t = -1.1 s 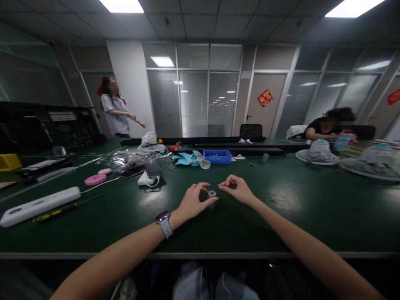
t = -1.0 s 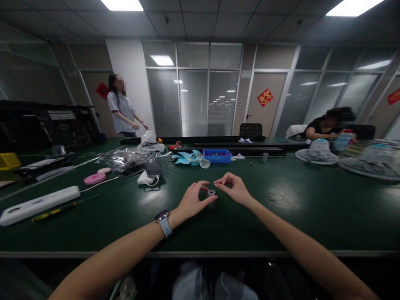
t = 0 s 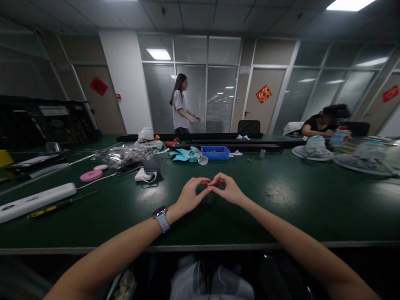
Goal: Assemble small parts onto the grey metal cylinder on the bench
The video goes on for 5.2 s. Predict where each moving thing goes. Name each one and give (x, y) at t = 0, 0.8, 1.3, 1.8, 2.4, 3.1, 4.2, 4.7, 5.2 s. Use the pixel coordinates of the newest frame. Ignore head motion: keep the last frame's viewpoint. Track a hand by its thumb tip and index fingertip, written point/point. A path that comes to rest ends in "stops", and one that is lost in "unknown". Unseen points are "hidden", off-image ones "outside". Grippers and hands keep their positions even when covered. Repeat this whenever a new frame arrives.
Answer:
left hand: (211, 189)/(211, 182) (213, 187)/(210, 182) (212, 186)/(208, 180) (201, 194)/(200, 187) (213, 187)/(210, 183) stops
right hand: (210, 188)/(215, 185) (208, 203)/(206, 191) (207, 200)/(208, 192) (210, 201)/(216, 193) stops

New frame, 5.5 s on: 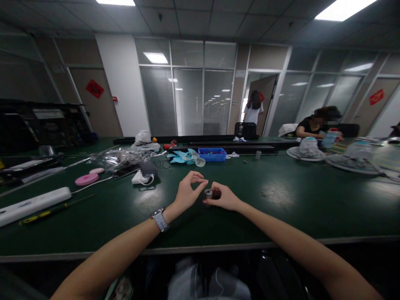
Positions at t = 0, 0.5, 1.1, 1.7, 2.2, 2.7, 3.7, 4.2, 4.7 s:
left hand: (206, 183)/(202, 180) (196, 197)/(197, 192) (209, 189)/(207, 183) (208, 191)/(206, 185) (208, 191)/(206, 184) (209, 192)/(207, 184) (205, 186)/(202, 181) (199, 197)/(200, 189) (207, 189)/(205, 186)

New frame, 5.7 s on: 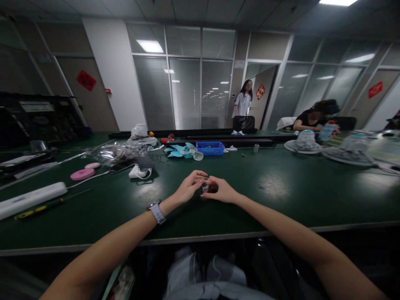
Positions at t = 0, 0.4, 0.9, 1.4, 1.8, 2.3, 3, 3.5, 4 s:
left hand: (204, 180)/(206, 176) (207, 186)/(203, 178) (195, 186)/(191, 181) (205, 181)/(199, 176) (205, 182)/(199, 177) (206, 183)/(204, 177) (203, 179)/(199, 175) (195, 187)/(193, 186) (200, 180)/(199, 182)

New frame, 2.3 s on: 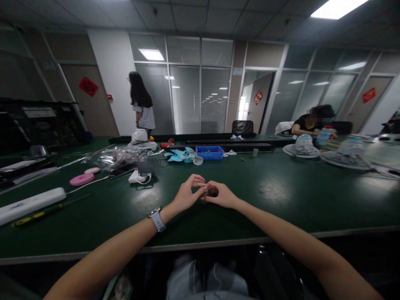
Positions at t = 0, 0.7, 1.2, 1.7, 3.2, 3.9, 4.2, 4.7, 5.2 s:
left hand: (207, 188)/(204, 182) (204, 184)/(199, 180) (195, 192)/(194, 191) (201, 185)/(199, 187) (196, 196)/(196, 190) (205, 187)/(201, 186) (205, 186)/(205, 183) (203, 182)/(197, 183) (195, 198)/(194, 192)

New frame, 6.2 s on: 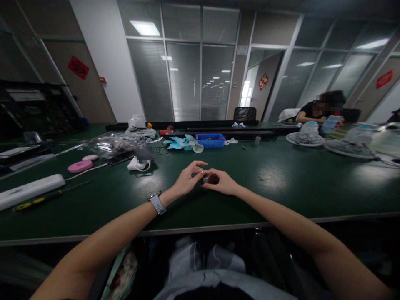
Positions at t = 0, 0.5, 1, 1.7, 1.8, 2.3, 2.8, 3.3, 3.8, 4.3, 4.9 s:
left hand: (205, 173)/(207, 165) (208, 176)/(205, 164) (197, 175)/(193, 167) (201, 171)/(195, 162) (203, 172)/(198, 164) (204, 174)/(201, 166) (207, 176)/(203, 166) (207, 174)/(204, 167) (196, 180)/(196, 173) (201, 172)/(199, 165) (205, 173)/(206, 168)

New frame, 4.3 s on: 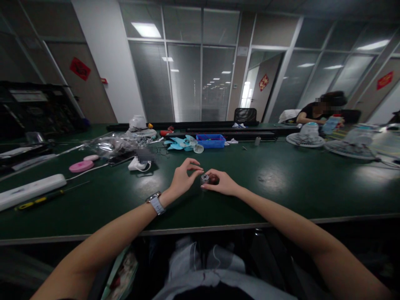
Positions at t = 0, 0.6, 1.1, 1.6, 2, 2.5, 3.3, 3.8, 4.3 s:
left hand: (201, 172)/(199, 165) (205, 173)/(206, 168) (206, 176)/(204, 168) (207, 175)/(203, 168) (198, 171)/(195, 166) (198, 178)/(196, 173) (207, 175)/(205, 171) stops

